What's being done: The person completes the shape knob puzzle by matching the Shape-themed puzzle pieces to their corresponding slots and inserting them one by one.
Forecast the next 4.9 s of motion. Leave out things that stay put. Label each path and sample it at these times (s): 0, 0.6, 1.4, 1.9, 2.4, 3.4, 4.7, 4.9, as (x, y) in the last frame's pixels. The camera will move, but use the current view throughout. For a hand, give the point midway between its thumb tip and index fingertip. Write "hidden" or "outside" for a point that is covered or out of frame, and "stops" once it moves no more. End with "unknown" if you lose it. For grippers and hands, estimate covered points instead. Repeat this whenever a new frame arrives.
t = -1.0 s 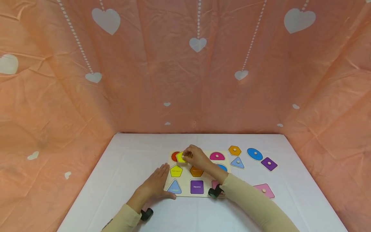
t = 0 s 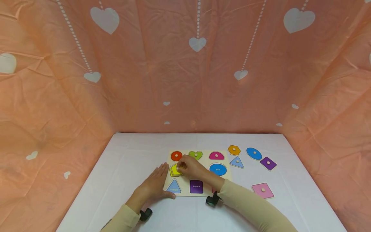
right hand: (175, 170) (173, 171) (172, 171) (174, 170) (181, 165) (203, 158) (229, 150) (231, 150)

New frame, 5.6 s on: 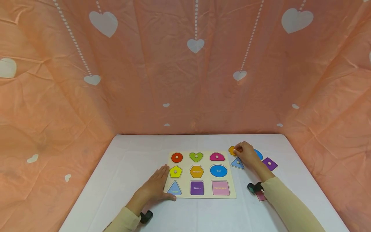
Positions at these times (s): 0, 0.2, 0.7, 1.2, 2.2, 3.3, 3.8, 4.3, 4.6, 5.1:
orange hexagon puzzle piece: (235, 151) (235, 151) (234, 150) (230, 150) (215, 159) (203, 166) (199, 169) (196, 171) stops
right hand: (232, 151) (232, 151) (232, 150) (228, 151) (213, 160) (200, 167) (196, 170) (193, 172) stops

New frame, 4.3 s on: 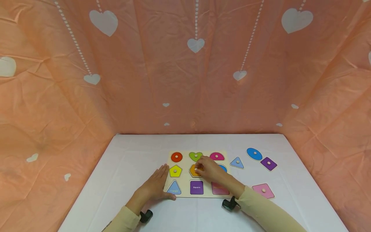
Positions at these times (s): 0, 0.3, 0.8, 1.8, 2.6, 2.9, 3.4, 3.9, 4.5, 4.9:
right hand: (193, 171) (193, 172) (193, 172) (198, 171) (213, 160) (221, 157) (236, 152) (245, 150) (252, 152) (253, 154)

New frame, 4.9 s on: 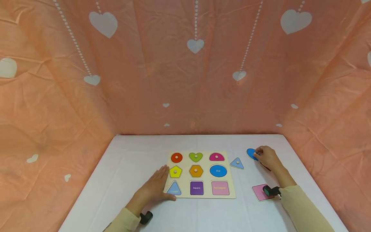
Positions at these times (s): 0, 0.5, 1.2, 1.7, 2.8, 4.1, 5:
blue oval puzzle piece: (254, 154) (254, 154) (252, 153) (245, 153) (227, 160) (217, 169) (217, 170)
right hand: (253, 154) (253, 154) (252, 154) (245, 154) (226, 160) (215, 170) (215, 171)

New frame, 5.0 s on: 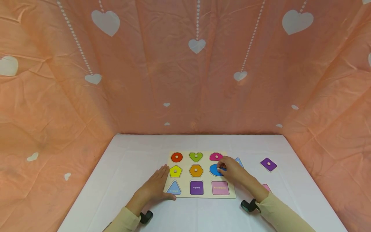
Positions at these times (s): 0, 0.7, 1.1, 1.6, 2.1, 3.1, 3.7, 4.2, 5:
light blue triangle puzzle piece: (238, 162) (238, 162) (238, 162) (238, 162) (238, 162) (237, 163) (234, 161) (224, 163) (209, 169)
right hand: (215, 171) (215, 170) (215, 170) (225, 165) (233, 163) (235, 163) (232, 162) (222, 163) (207, 170)

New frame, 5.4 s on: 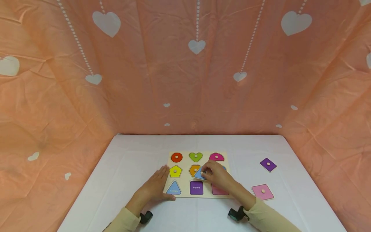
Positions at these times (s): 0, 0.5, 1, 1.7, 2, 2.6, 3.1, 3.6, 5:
light blue triangle puzzle piece: (201, 175) (192, 179) (185, 183) (177, 186) (174, 187) stops
right hand: (199, 175) (190, 179) (182, 183) (174, 185) (172, 187) (171, 188) (171, 188) (173, 188) (199, 178)

